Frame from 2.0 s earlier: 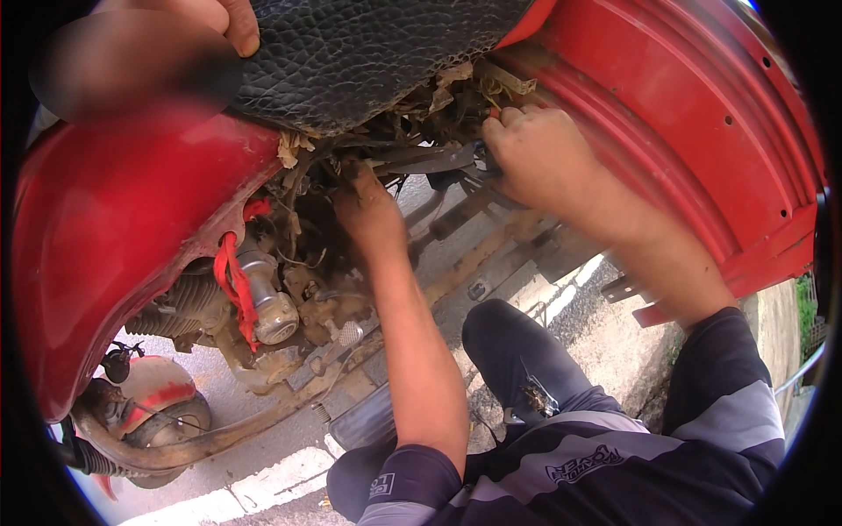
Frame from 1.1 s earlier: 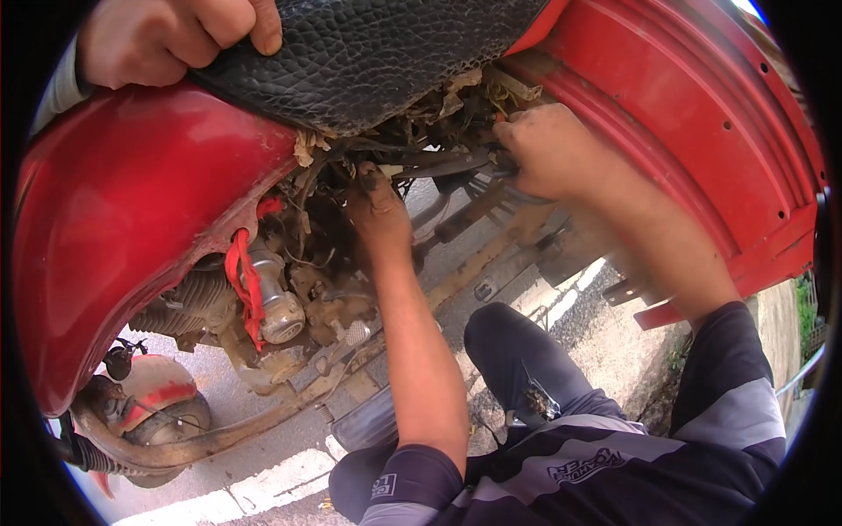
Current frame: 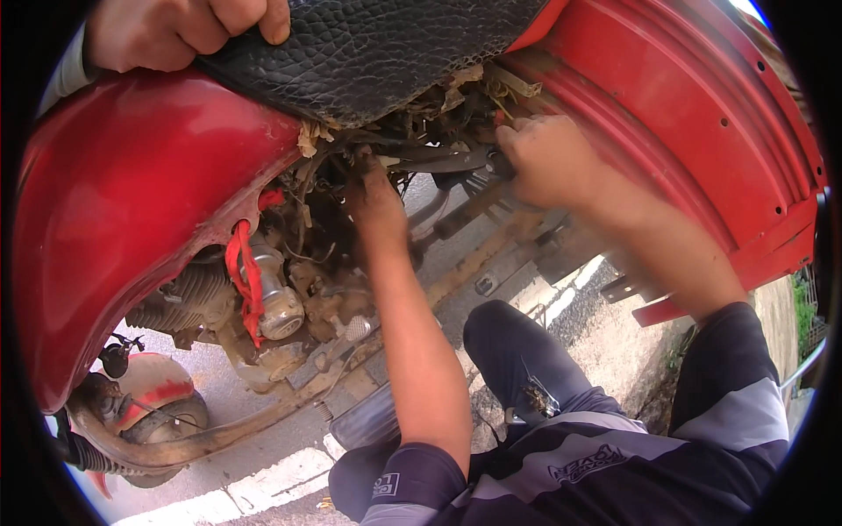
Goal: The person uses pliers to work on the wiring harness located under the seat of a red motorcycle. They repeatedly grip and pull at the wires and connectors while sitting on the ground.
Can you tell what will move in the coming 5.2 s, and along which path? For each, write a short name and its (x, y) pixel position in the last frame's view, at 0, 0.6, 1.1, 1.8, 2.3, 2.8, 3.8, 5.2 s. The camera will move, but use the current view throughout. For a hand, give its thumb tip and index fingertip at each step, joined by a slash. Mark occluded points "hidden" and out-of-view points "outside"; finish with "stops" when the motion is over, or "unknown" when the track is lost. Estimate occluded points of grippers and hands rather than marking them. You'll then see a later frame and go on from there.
large metal scissors with black loop handles: (484, 158) (488, 163) (513, 179) (487, 221) (498, 234) (480, 225) (499, 203) (506, 227)
white plastic connector with wires: (387, 162) (390, 164) (395, 171) (378, 177) (366, 180) (371, 174) (398, 165) (384, 174)
left hand: (365, 155)/(372, 164) (367, 165)/(378, 159) (375, 163)/(383, 161) (339, 173)/(373, 168) (339, 166)/(368, 169) (345, 161)/(377, 163) (367, 161)/(394, 168) (357, 156)/(391, 162)
right hand: (514, 167)/(516, 148) (515, 174)/(523, 159) (533, 194)/(545, 169) (507, 244)/(523, 216) (519, 257)/(535, 227) (489, 243)/(495, 222) (500, 237)/(504, 215) (512, 243)/(521, 266)

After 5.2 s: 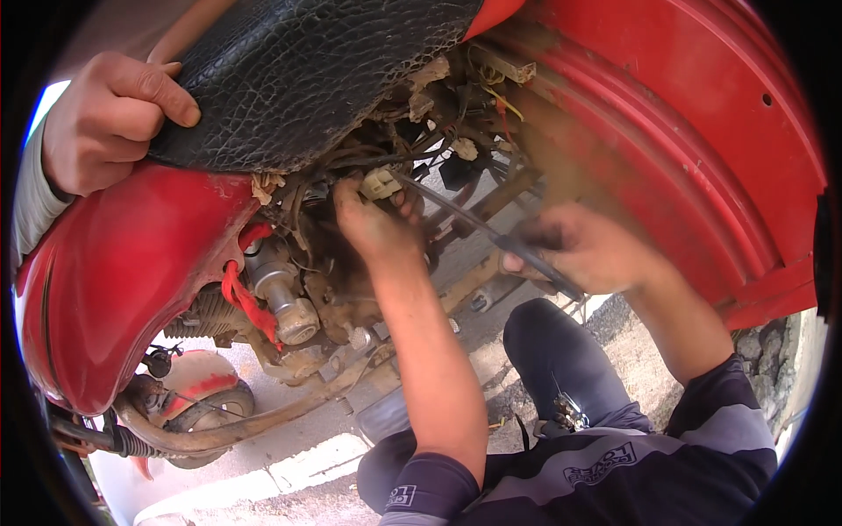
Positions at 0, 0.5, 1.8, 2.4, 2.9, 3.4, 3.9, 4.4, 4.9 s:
large metal scissors with black loop handles: (500, 241) (500, 245) (428, 289) (481, 285) (500, 274) (548, 232) (548, 216) (504, 195) (482, 187)
white plastic connector with wires: (380, 184) (385, 180) (386, 186) (382, 187) (377, 186) (392, 180) (394, 176) (392, 181) (400, 179)
left hand: (351, 169)/(385, 171) (355, 169)/(388, 169) (360, 168)/(392, 167) (353, 174)/(384, 170) (355, 169)/(382, 171) (362, 171)/(389, 167) (364, 173)/(386, 168) (372, 173)/(385, 177) (371, 172)/(393, 173)
right hand: (501, 263)/(521, 281) (502, 263)/(521, 285) (420, 330)/(436, 331) (487, 304)/(499, 335) (537, 311)/(543, 314) (590, 288)/(575, 237) (625, 247)/(583, 208) (558, 202)/(548, 190) (539, 182)/(534, 169)

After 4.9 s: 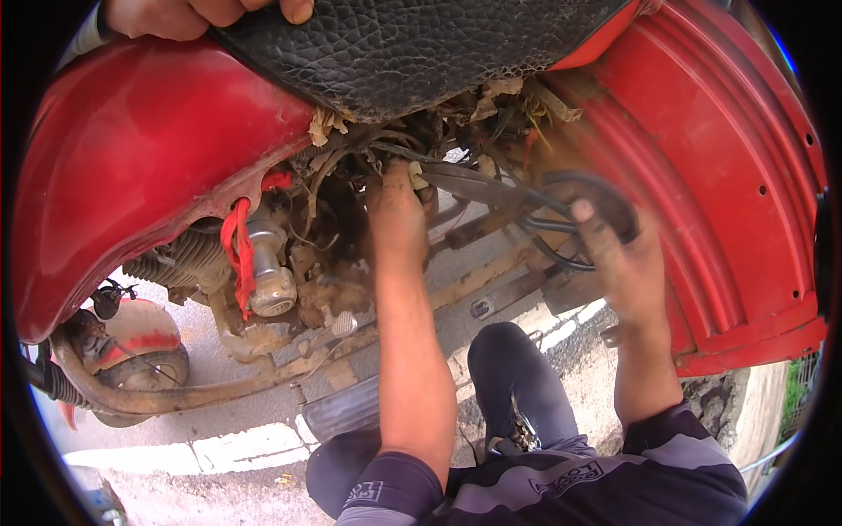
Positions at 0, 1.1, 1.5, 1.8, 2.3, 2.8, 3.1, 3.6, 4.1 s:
large metal scissors with black loop handles: (516, 200) (414, 241) (518, 251) (524, 242) (492, 255) (475, 305) (520, 286) (542, 244) (529, 207)
left hand: (392, 160)/(411, 168) outside/(254, 31) (382, 137)/(411, 137) (382, 158)/(410, 159) (373, 155)/(405, 163) (389, 154)/(415, 159) (388, 157)/(410, 160) (382, 161)/(405, 168) (376, 155)/(402, 170)
right hand: (573, 208)/(562, 197) (389, 336)/(378, 255) (553, 296)/(557, 261) (578, 275)/(569, 251) (532, 302)/(535, 280) (517, 327)/(486, 323) (532, 364)/(512, 329) (548, 285)/(559, 236) (557, 241)/(567, 201)

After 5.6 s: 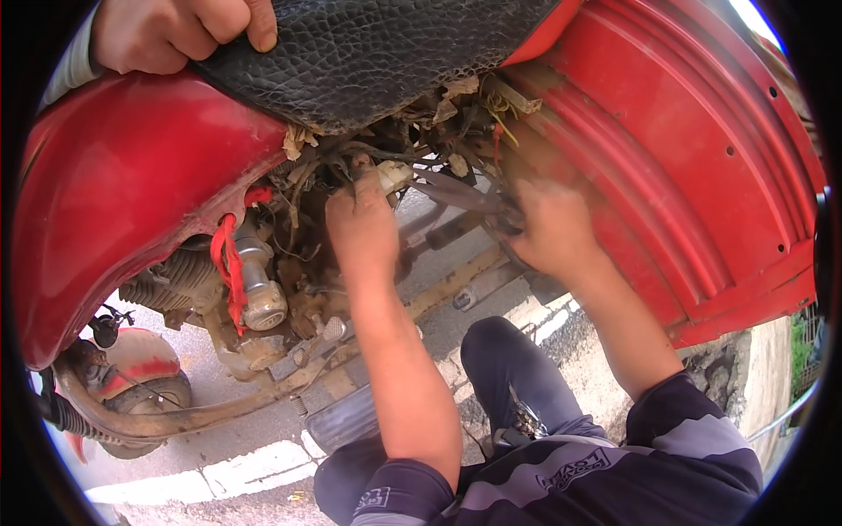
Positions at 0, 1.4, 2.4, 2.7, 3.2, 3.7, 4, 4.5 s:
large metal scissors with black loop handles: (492, 206) (434, 315) (339, 302) (345, 311) (337, 323) (385, 295) (395, 285) (379, 260)
left hand: (359, 159)/(381, 194) (359, 207)/(364, 196) (369, 354)/(348, 307) (373, 331)/(348, 302) (358, 356)/(352, 317) (384, 328)/(404, 274) (385, 305)/(415, 273) (367, 270)/(401, 262)
right hand: (501, 226)/(524, 205) (405, 376)/(420, 358) (384, 313)/(387, 299) (398, 330)/(394, 306) (413, 200)/(402, 204) (414, 150)/(400, 151) (415, 150)/(397, 150) (405, 163)/(393, 155)

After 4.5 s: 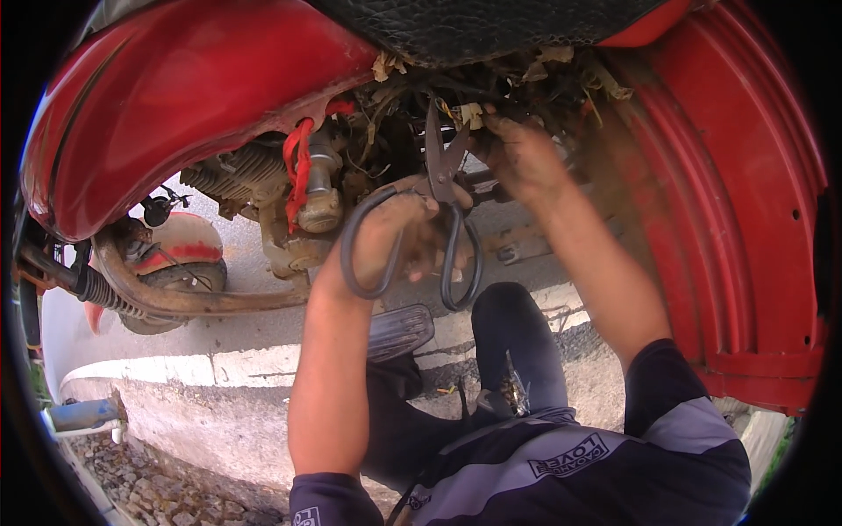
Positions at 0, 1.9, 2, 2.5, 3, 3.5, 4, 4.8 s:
large metal scissors with black loop handles: (441, 192) (433, 207) (432, 203) (429, 193) (447, 206) (436, 221) (439, 211) (433, 207)
left hand: (426, 197)/(461, 200) (432, 221)/(449, 215) (422, 221)/(451, 212) (416, 204)/(445, 201) (451, 239)/(455, 214) (435, 255)/(444, 229) (434, 240)/(448, 221) (427, 238)/(446, 216)
right hand: (489, 111)/(479, 101) (479, 110)/(468, 102) (477, 114)/(470, 103) (478, 109)/(464, 113) (475, 109)/(472, 120) (487, 105)/(470, 112) stops

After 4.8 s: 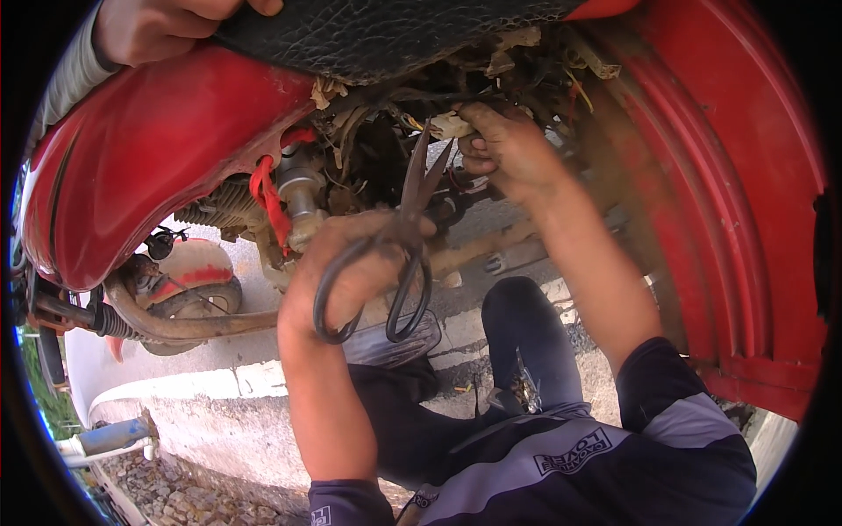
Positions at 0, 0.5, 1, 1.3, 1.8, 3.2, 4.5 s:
large metal scissors with black loop handles: (407, 226) (411, 221) (409, 225) (411, 235) (419, 224) (451, 223) (423, 235)
left hand: (400, 261)/(423, 232) (400, 253)/(427, 228) (410, 265)/(419, 227) (412, 274)/(404, 220) (393, 260)/(398, 212) (422, 264)/(428, 219) (419, 264)/(436, 237)
right hand: (461, 107)/(447, 112) (459, 105)/(448, 116) (464, 105)/(454, 114) (465, 104)/(461, 118) (463, 104)/(460, 118) (469, 103)/(468, 117) (464, 108)/(461, 121)

